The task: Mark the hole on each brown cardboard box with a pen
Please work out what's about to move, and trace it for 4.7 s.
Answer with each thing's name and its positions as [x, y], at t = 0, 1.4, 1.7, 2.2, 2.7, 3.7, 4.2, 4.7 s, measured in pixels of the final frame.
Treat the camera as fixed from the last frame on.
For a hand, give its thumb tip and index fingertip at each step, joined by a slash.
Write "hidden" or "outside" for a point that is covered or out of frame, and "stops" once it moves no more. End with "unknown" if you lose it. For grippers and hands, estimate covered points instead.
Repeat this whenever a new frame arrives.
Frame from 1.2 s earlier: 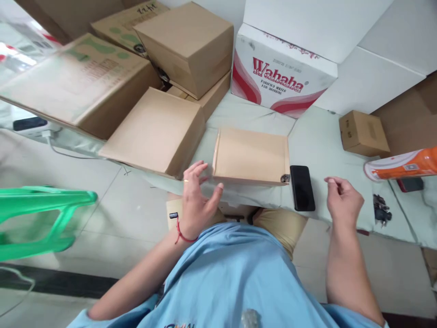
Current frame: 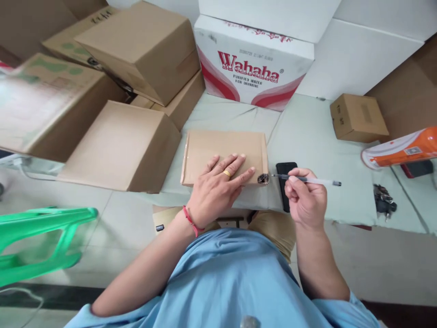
pen with a clear barrel: [306, 179] [295, 176] [295, 178] [302, 176] [298, 180] [329, 185] stops
black smartphone: [287, 178] [287, 178] [287, 178] [287, 178] [287, 178] [288, 178] [293, 183] [267, 201]
right hand: [290, 175]/[290, 174] [279, 173]/[274, 175] [277, 175]/[272, 177] [283, 173]/[278, 175] [280, 177]/[276, 181] [277, 190]/[297, 182] [284, 193]/[304, 187] [254, 214]/[284, 198]

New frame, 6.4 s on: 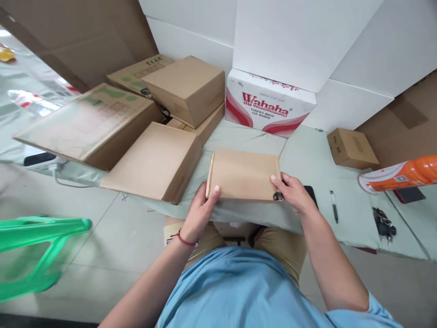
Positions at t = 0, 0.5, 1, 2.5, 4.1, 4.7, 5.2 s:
small brown cardboard box with a corner hole: [244, 176] [258, 187] [286, 195] [324, 139] stops
taped brown cardboard box with a loose flap: [154, 162] [154, 162] [154, 162] [195, 178] [276, 205] [259, 189] [253, 180]
left hand: [217, 185]/[218, 182] [244, 221]/[254, 219] [275, 234]/[285, 236] unknown
right hand: [272, 175]/[268, 175] [304, 186]/[282, 189] [323, 205]/[298, 207] [222, 184]/[221, 175] [280, 226]/[281, 205] [274, 216]/[281, 191] [265, 209]/[255, 195]

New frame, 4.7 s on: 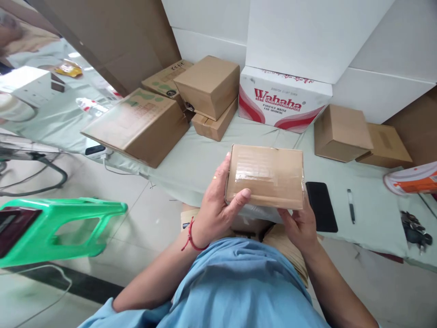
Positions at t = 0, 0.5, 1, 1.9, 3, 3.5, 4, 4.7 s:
taped brown cardboard box with a loose flap: [266, 178] [260, 170] [244, 175] [232, 187] [240, 154] [239, 156] [272, 191] [279, 185]
pen with a clear barrel: [351, 206] [351, 206] [351, 206] [351, 206] hidden [351, 201] [405, 213] [324, 166]
left hand: [248, 190]/[233, 151] [225, 181]/[232, 166] [219, 180]/[218, 164] [202, 203]/[204, 176] [199, 166]/[226, 170] [242, 207]/[200, 168] [253, 237]/[261, 232] [223, 198]/[224, 188]
right hand: [280, 205]/[288, 180] [271, 198]/[260, 180] [240, 206]/[222, 198] [296, 197]/[286, 185] [324, 189]/[327, 177] [349, 210]/[365, 218] [383, 197]/[397, 208] [314, 157]/[313, 157]

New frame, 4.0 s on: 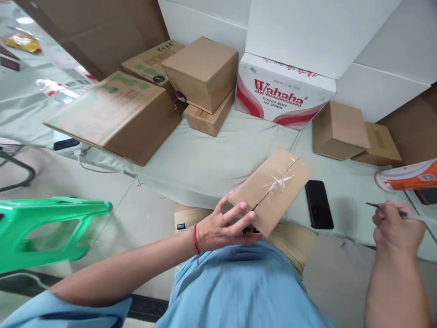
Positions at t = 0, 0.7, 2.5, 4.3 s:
taped brown cardboard box with a loose flap: [272, 191] [279, 185] hidden [273, 169]
pen with a clear barrel: [403, 214] [329, 168] [291, 161] hidden
left hand: [254, 240]/[263, 236] [222, 200]/[222, 189] unknown
right hand: [380, 197]/[391, 207] [316, 158]/[314, 157] [261, 173]/[259, 179] [314, 196]/[331, 194]

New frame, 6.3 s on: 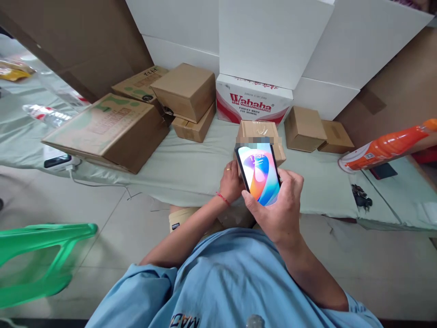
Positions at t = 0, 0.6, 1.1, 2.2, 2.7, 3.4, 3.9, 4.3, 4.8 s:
taped brown cardboard box with a loose flap: [259, 138] [260, 133] hidden [247, 144] [330, 154] [322, 163] [337, 168] stops
left hand: [252, 176]/[242, 156] [256, 164]/[257, 145] unknown
right hand: [244, 190]/[273, 169] [251, 188]/[283, 169] [244, 192]/[276, 172] [252, 182]/[259, 163] [365, 179]/[353, 180] [314, 186]/[324, 171] [353, 175]/[361, 172] unknown

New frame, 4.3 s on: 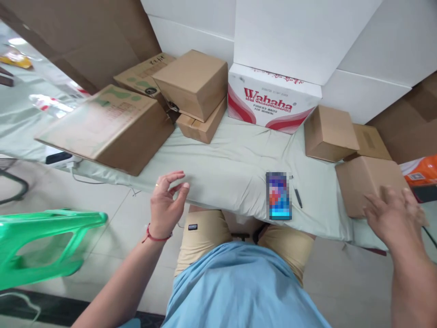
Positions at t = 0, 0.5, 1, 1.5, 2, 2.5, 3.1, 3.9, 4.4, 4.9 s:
plain brown cardboard box with a large corner hole: [192, 83] [202, 80] [212, 132] [227, 186] [238, 186] [218, 176] [232, 164] [222, 204] [230, 198] [217, 184]
left hand: [190, 181]/[186, 175] [203, 74]/[178, 68] [212, 185]/[194, 133] [177, 219]/[180, 192] [212, 237]/[186, 198] [199, 204]/[190, 191] [170, 195]/[183, 193] [176, 203]/[170, 189] [152, 203]/[183, 185] [207, 244]/[207, 205]

